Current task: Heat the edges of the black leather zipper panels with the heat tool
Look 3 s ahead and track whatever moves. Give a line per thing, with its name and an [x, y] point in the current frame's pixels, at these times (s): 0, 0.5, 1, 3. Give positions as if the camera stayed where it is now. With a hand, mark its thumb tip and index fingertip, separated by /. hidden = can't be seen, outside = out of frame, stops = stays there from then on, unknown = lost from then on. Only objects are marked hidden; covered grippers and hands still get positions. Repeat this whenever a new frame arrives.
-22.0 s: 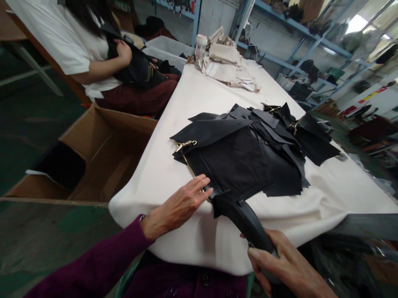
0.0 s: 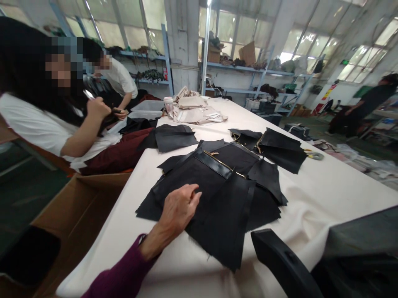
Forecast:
black handheld heat tool: hidden hidden [294, 271] [212, 241]
black leather zipper panel: [193, 178] [194, 182] [192, 203] [161, 250]
left hand: [200, 194]/[200, 188] [226, 199]/[236, 185] [224, 235]/[229, 228] [189, 208]/[198, 199]

